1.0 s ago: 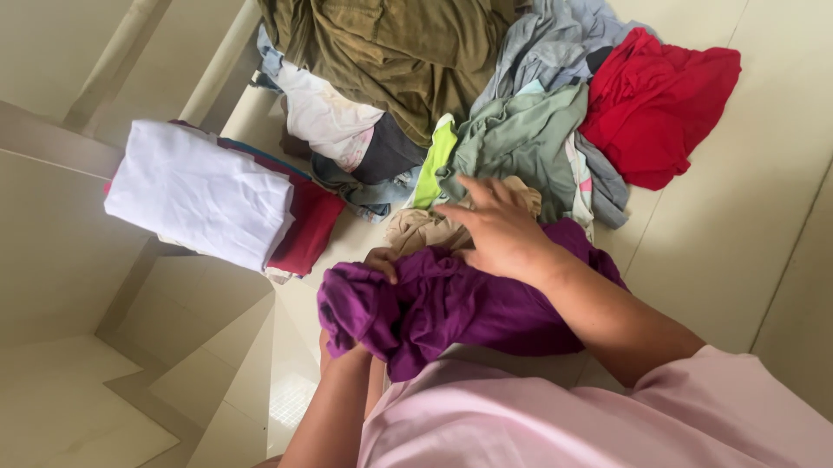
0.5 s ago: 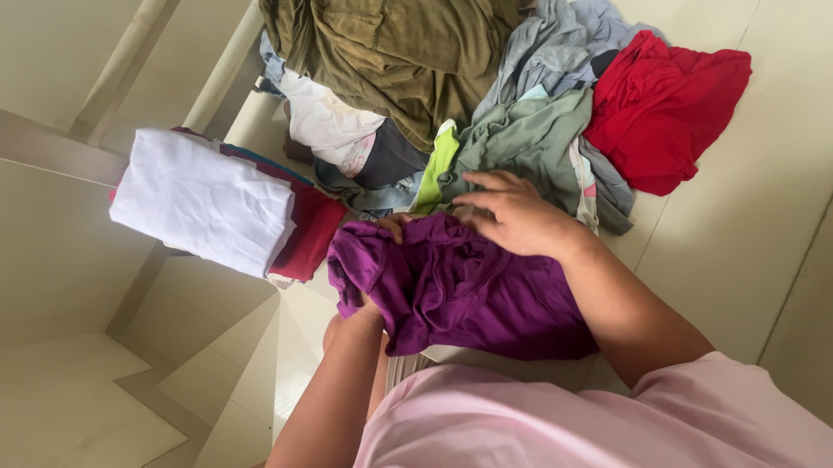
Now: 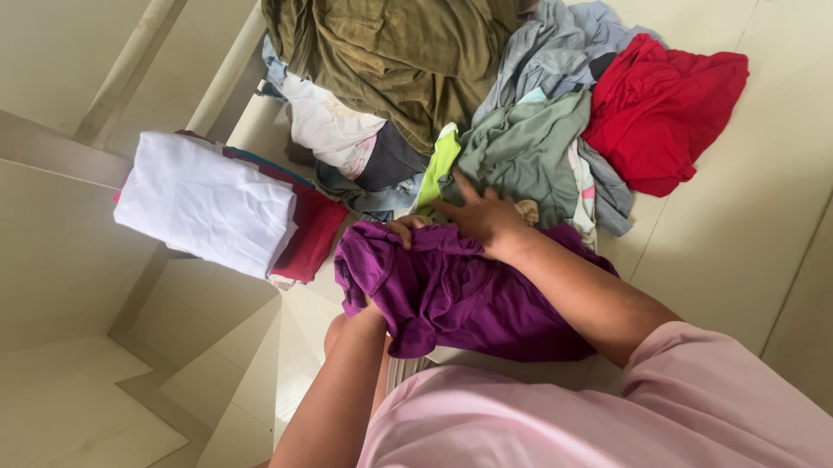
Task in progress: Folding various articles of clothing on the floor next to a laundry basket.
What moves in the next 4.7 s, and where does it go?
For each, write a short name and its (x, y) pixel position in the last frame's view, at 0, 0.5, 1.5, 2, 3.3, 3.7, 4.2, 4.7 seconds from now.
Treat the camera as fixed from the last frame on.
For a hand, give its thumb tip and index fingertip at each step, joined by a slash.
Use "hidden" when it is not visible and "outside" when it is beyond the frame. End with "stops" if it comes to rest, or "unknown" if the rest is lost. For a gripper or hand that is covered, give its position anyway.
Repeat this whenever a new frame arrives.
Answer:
purple garment: (462, 296) (454, 296) (461, 264) (477, 211) (485, 95) (486, 128) (444, 178) (398, 240)
bunch of beige and sage green garments: (518, 182) (497, 182) (565, 33) outside outside (609, 4) outside outside
left hand: (404, 243)/(405, 248) (403, 249)/(410, 251) (390, 236)/(392, 243) (423, 138)/(428, 148) outside/(457, 1) (445, 26)/(462, 35) (387, 106)/(396, 114) (316, 230)/(296, 196)
right hand: (443, 238)/(428, 201) (463, 227)/(458, 223) outside outside outside (595, 29)/(613, 13) (491, 166)/(488, 107) (534, 126)/(535, 132)

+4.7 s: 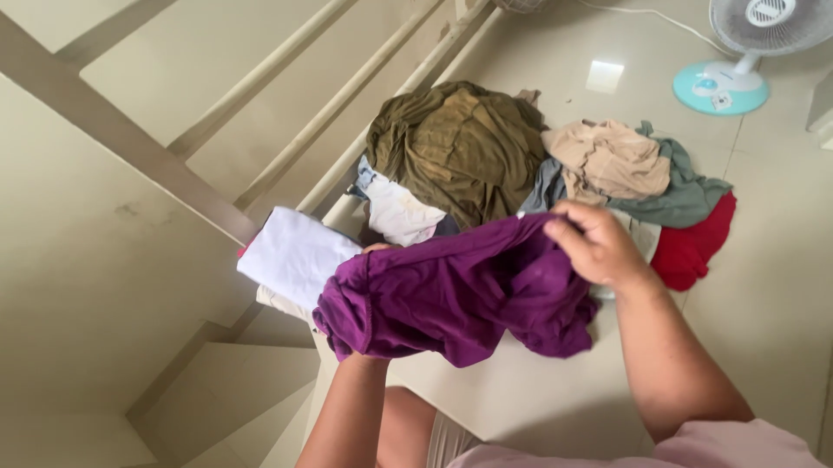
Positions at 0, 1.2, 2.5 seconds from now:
purple garment: (456, 289) (485, 313) (483, 312)
left hand: (403, 275)/(395, 252) (406, 300)/(438, 296) (406, 291)/(402, 275)
right hand: (547, 226)/(547, 231) (513, 250)/(525, 238) (566, 254)/(566, 263)

